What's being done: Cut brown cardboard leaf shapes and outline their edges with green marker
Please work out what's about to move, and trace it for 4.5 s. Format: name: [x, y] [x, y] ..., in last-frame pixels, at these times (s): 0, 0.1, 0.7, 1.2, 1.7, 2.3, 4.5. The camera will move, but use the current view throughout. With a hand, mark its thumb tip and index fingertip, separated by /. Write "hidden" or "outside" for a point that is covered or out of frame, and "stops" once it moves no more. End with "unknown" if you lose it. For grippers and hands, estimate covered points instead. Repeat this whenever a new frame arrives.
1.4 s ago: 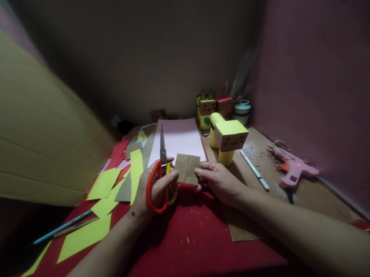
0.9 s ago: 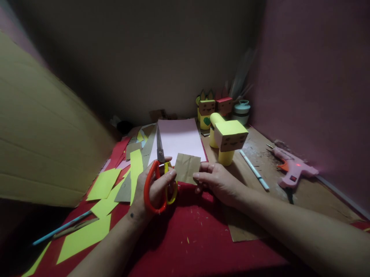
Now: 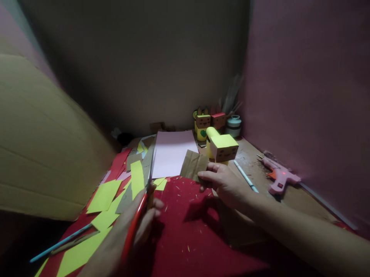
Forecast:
red and yellow handled scissors: [145, 202] [142, 218] [153, 222] [155, 224] [159, 222] [163, 217] hidden
small brown cardboard piece: [194, 166] [194, 164] [169, 173] [170, 175] [173, 174] [177, 171] [188, 183]
left hand: [161, 201]/[158, 202] [147, 214]/[149, 225] [151, 235]/[163, 210] [155, 235]/[166, 219] [160, 231]/[170, 219] [164, 229]/[170, 220] unknown
right hand: [197, 177]/[200, 177] [196, 175]/[202, 176] [170, 188]/[166, 179] [172, 190]/[166, 182] [174, 188]/[170, 179] [177, 183]/[175, 178] [187, 182]/[188, 179]

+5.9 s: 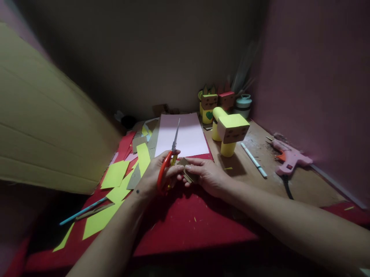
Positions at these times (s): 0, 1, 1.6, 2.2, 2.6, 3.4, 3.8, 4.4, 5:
red and yellow handled scissors: [172, 157] [169, 158] [163, 156] [163, 156] [167, 160] [166, 161] [165, 164] [170, 165] [169, 163]
small brown cardboard piece: [187, 171] [184, 174] [183, 172] [184, 173] [186, 174] [182, 178] [186, 167] [189, 171] [189, 171]
left hand: [189, 165]/[182, 154] [183, 168]/[178, 155] [180, 167]/[173, 149] [180, 167]/[172, 150] [185, 171]/[175, 152] [180, 166]/[178, 160] [180, 168]/[176, 165] [185, 172]/[178, 160] [184, 170]/[175, 159]
right hand: [184, 167]/[178, 158] [181, 167]/[178, 178] [183, 167]/[176, 171] [182, 169]/[182, 180] [184, 169]/[181, 161] [189, 166]/[177, 162] [186, 170]/[181, 172] [188, 175]/[184, 176] [190, 171]/[184, 175]

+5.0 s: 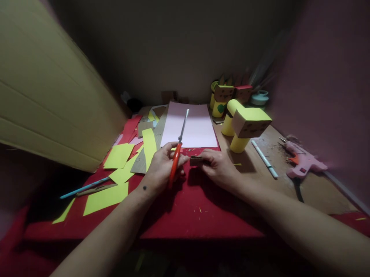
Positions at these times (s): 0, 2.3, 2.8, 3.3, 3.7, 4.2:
red and yellow handled scissors: [179, 149] hidden [172, 178] stops
small brown cardboard piece: [197, 161] [203, 146] stops
right hand: [198, 161]/[192, 165] [207, 141]/[213, 142] [207, 141]/[212, 142] [205, 143]/[210, 144] stops

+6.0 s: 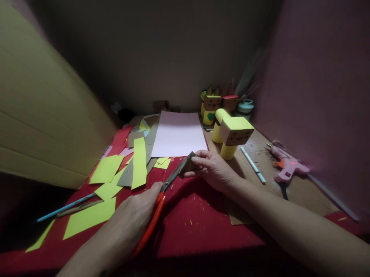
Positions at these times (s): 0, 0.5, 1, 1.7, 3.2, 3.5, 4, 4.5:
red and yellow handled scissors: [161, 196] [162, 197] [149, 176] [157, 171] [160, 169] [157, 167] [165, 173] [159, 165]
small brown cardboard piece: [187, 165] [186, 167] [185, 168] [184, 167] [184, 167] [180, 172] [176, 184] [183, 176]
left hand: [163, 202]/[169, 196] [163, 203]/[169, 197] [162, 179]/[161, 172] [178, 170]/[166, 156] [181, 170]/[169, 156] [178, 172]/[168, 157] [182, 186]/[176, 167] [184, 181]/[171, 156]
right hand: [190, 158]/[196, 160] [188, 162]/[193, 163] [189, 161]/[193, 162] [189, 161]/[192, 162] [189, 163]/[190, 163] [186, 168]/[189, 167] [182, 186]/[178, 187] [182, 179]/[185, 181]

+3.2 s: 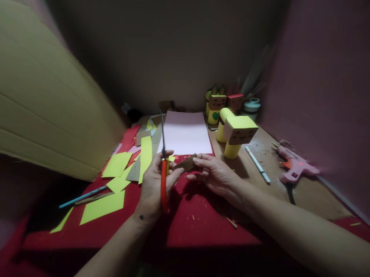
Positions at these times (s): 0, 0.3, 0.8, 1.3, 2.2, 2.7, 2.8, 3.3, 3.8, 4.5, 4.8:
red and yellow handled scissors: [164, 165] [161, 163] [169, 169] [163, 161] [163, 164] [163, 166] [163, 166] [174, 190] stops
small brown cardboard piece: [187, 164] [183, 168] [179, 179] [185, 172] [183, 172] [188, 168] [191, 160] [201, 147] stops
left hand: [184, 167]/[173, 154] [180, 168]/[172, 154] [184, 181]/[179, 163] [186, 176]/[175, 153] unknown
right hand: [191, 160]/[193, 160] [189, 165]/[191, 164] [184, 182]/[181, 182] [185, 174]/[187, 177] [187, 165]/[188, 172] [184, 170]/[193, 174] [188, 163]/[191, 165] [197, 149]/[197, 145] [197, 150]/[196, 147] stops

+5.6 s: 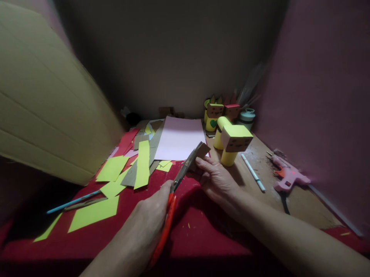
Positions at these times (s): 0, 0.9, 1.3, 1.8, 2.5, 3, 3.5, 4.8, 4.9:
red and yellow handled scissors: [172, 196] [173, 196] [175, 193] [175, 192] [150, 176] [167, 162] [170, 160] [162, 160] [162, 172]
small brown cardboard piece: [198, 157] [195, 162] [192, 165] [192, 166] [187, 175] [181, 180] [183, 177] [190, 168] [191, 167]
left hand: [175, 198]/[180, 189] [173, 202]/[179, 190] [174, 191]/[178, 190] [172, 204]/[176, 199] [171, 182]/[165, 172] [185, 172]/[180, 158] [185, 170]/[182, 156] [177, 164]/[172, 156] [170, 168]/[169, 168]
right hand: [195, 158]/[194, 156] [191, 165]/[191, 162] [188, 168]/[186, 165] [188, 169]/[186, 166] [184, 179]/[181, 180] [180, 184]/[188, 190] [180, 182]/[187, 184] [187, 168]/[191, 168] [188, 166]/[194, 167]

